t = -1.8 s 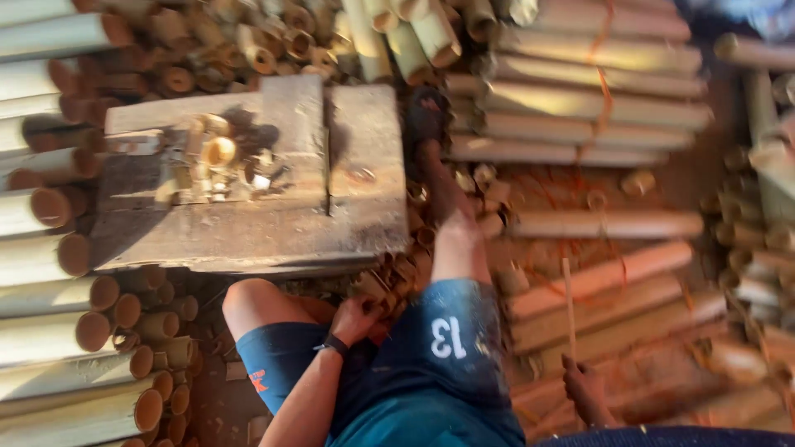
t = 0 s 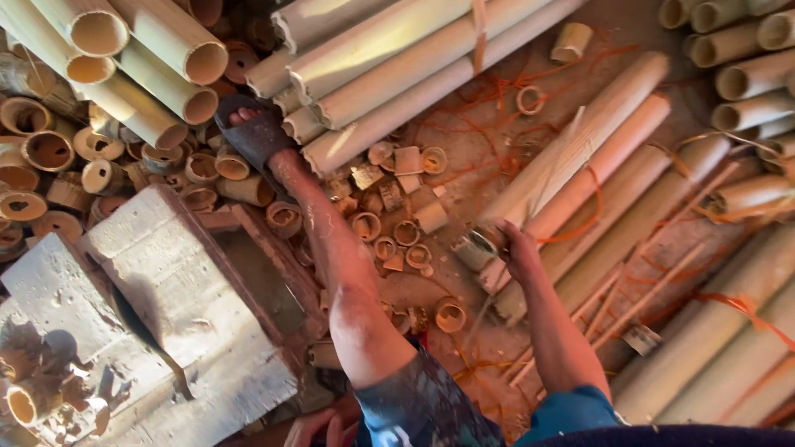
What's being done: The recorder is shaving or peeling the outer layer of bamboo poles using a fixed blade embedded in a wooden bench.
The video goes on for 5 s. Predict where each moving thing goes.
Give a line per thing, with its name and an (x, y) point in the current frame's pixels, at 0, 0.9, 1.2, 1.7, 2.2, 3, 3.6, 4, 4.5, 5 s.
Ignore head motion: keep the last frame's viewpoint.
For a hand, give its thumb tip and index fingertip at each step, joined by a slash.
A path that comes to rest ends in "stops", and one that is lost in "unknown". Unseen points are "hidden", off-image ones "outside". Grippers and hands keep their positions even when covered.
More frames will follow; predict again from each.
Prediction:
thin bamboo measuring stick: (547, 180) outside (343, 446) (337, 400) (289, 282) (282, 250) (268, 240) (285, 259) (306, 282) (327, 305)
thick yellowish bamboo tube: (571, 155) outside outside (328, 430) (302, 305) (303, 269) (288, 260) (284, 268) (314, 255) (350, 331)
left hand: (352, 432)/(343, 419) outside outside outside (240, 356)/(181, 333) (255, 331)/(208, 294) (209, 310)/(175, 286) (210, 348)/(150, 335) (252, 336)/(181, 313) outside
right hand: (502, 222)/(496, 226) outside outside/(329, 444) (413, 400)/(381, 350) (361, 308)/(320, 243) (359, 284)/(338, 197) (353, 277)/(343, 188) (362, 266)/(343, 178) (374, 259)/(367, 173) (375, 372)/(353, 281)

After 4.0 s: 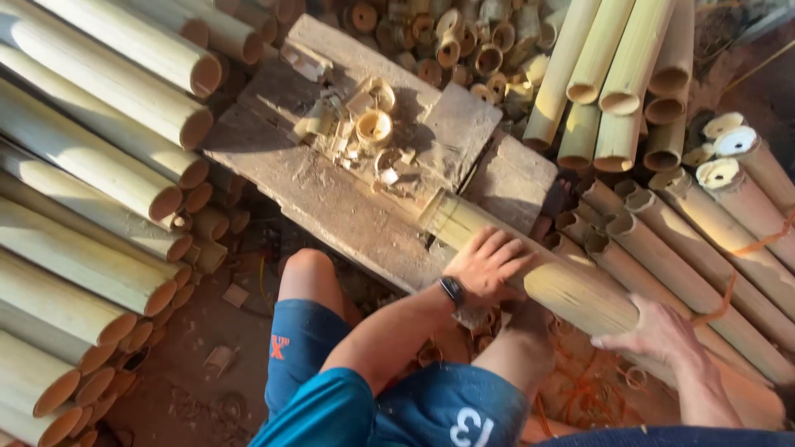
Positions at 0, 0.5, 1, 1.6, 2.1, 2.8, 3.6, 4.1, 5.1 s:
thin bamboo measuring stick: (595, 300) (590, 324) (585, 348) (593, 283) (554, 396) (468, 397) (489, 384) (502, 376) (592, 312)
thick yellowish bamboo tube: (594, 305) (596, 315) (576, 375) (532, 446) (521, 432) (476, 425) (476, 396) (477, 379) (575, 324)
short greenish bamboo offcut: hidden hidden (463, 184) (449, 165) hidden hidden hidden hidden hidden
left hand: (514, 285)/(532, 252) (514, 301)/(537, 257) (462, 278)/(417, 224) (384, 363)/(372, 338) (362, 345)/(342, 316) (364, 343)/(357, 340) (572, 422)/(569, 331) (473, 354)/(474, 324) (498, 305)/(526, 271)
right hand: (599, 348)/(633, 297) (599, 351)/(626, 304) (576, 415)/(615, 358) (576, 262)/(581, 276) (551, 402)/(538, 392) unknown

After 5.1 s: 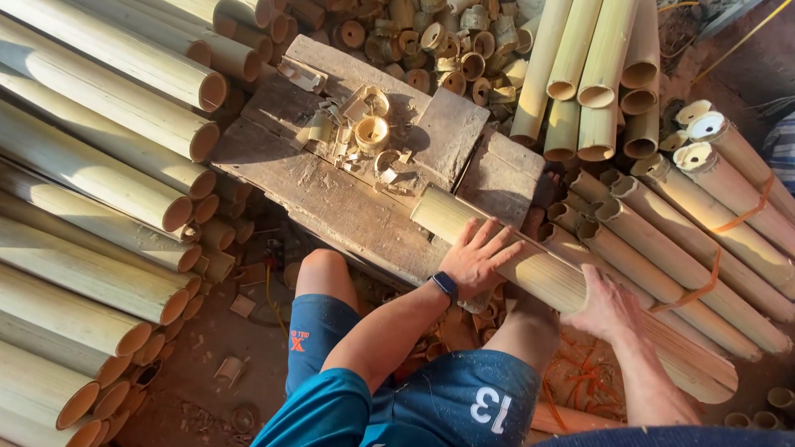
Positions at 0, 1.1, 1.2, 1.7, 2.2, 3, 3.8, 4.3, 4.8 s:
thin bamboo measuring stick: (584, 276) (667, 291) (670, 283) (666, 284) (664, 289) (661, 298) (663, 364) hidden hidden
thick yellowish bamboo tube: (569, 288) (579, 272) (582, 264) (577, 264) (580, 273) (579, 277) (568, 320) (576, 395) (567, 439)
short pale bamboo offcut: hidden hidden hidden hidden hidden hidden (425, 225) (399, 297) (385, 157)
left hand: (496, 277)/(522, 241) (521, 263)/(532, 211) (521, 259)/(532, 206) (514, 261)/(527, 202) (510, 245)/(528, 213) (519, 280)/(528, 226) (465, 312)/(444, 283) (405, 292)/(413, 285) (405, 222)/(372, 164)
right hand: (562, 322)/(585, 268) (572, 304)/(601, 262) (573, 301)/(602, 259) (561, 293)/(593, 250) (562, 298)/(592, 258) (560, 301)/(587, 267) (554, 354)/(591, 302) (566, 434)/(585, 362) outside/(577, 418)

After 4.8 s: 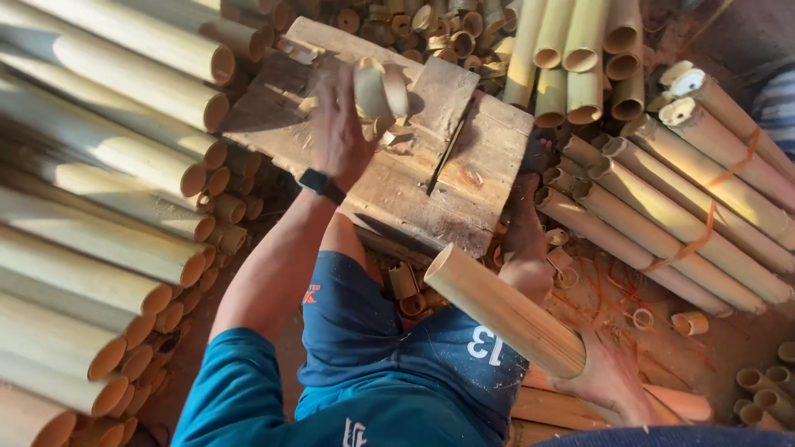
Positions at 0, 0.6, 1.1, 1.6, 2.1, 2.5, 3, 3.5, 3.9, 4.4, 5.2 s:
thin bamboo measuring stick: hidden (561, 348) (595, 244) (592, 39) (595, 344) (574, 377) (570, 356) (611, 388) (578, 362) (527, 351) (522, 308)
thick yellowish bamboo tube: (565, 354) (528, 303) (562, 234) outside (473, 22) stops
light tan bamboo tube: (658, 400) (658, 400) (658, 400) (658, 400) (658, 400) (658, 400) (674, 388) (671, 393) (672, 415) (600, 374) (542, 319)
left hand: (401, 151)/(368, 97) (563, 299)/(556, 285) (507, 277)/(498, 272) (509, 269)/(501, 269) (517, 264)/(512, 261) (513, 274)/(514, 272) (517, 285)/(519, 284) (558, 318)/(562, 303) (535, 398)/(524, 400) (350, 315)/(400, 262) (395, 277)/(432, 236)
right hand: (552, 385)/(574, 336) (530, 401)/(552, 374) (565, 322)/(575, 319) (566, 82)/(583, 84) (571, 376)/(567, 393) (542, 388)/(529, 395) (526, 356)/(514, 367) (574, 386)/(553, 382) (564, 433)/(565, 440) (524, 362)/(530, 347) (538, 351)/(565, 316)

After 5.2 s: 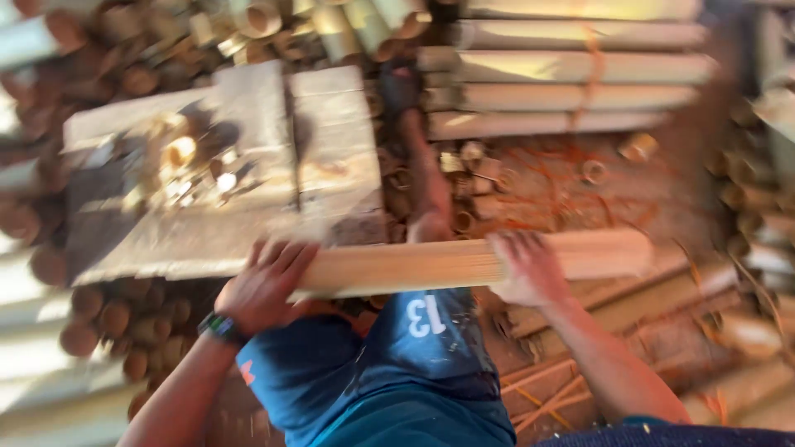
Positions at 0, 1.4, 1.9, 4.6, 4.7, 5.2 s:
thin bamboo measuring stick: (447, 252) hidden hidden (406, 213) (379, 203) (430, 165)
light tan bamboo tube: (447, 263) (482, 163) (477, 151) (411, 195) (415, 199) (467, 175)
cup-shaped bamboo node offcut: hidden hidden (303, 178) (224, 177) stops
left hand: (309, 301)/(317, 242) (389, 180)/(381, 145) (384, 182)/(373, 144) (345, 224)/(342, 207) (335, 209)/(337, 203) (370, 217)/(353, 185)
right hand: (491, 278)/(493, 232) (482, 194)/(491, 140) (484, 187)/(492, 135) (473, 263)/(471, 211) (447, 262)/(452, 198) (472, 206)/(469, 150)

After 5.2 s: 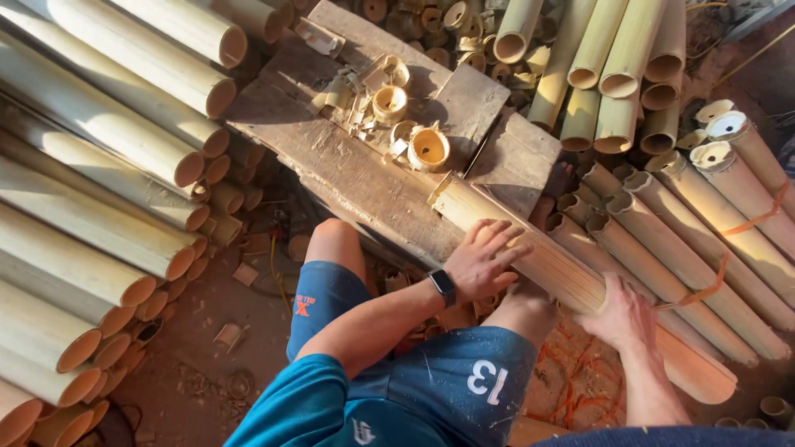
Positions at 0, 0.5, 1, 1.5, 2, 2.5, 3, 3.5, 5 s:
thin bamboo measuring stick: (584, 267) (588, 260) (591, 253) (593, 249) (673, 295) (673, 293) (674, 306) (671, 353) (615, 322)
light tan bamboo tube: (581, 288) (587, 283) (588, 266) (587, 263) (582, 260) (580, 258) (577, 268) (578, 311) (613, 38)
cup-shaped bamboo node offcut: (429, 149) (450, 109) hidden hidden hidden hidden hidden hidden hidden
tan bamboo ring offcut: hidden hidden hidden hidden hidden hidden (435, 177) (450, 136) (450, 136)
left hand: (515, 270)/(529, 239) (416, 56)/(418, 43) (511, 262)/(533, 218) (506, 252)/(533, 209) (517, 254)/(531, 213) (519, 257)/(536, 209) (517, 263)/(534, 218) (486, 260)/(512, 233) (506, 283)/(503, 277)
right hand: (574, 318)/(606, 274) (580, 321)/(605, 270) (583, 309)/(611, 260) (585, 307)/(612, 256) (582, 305)/(615, 259) (580, 303)/(610, 270) (578, 306)/(604, 272) (574, 346)/(603, 300) (589, 378)/(585, 400)

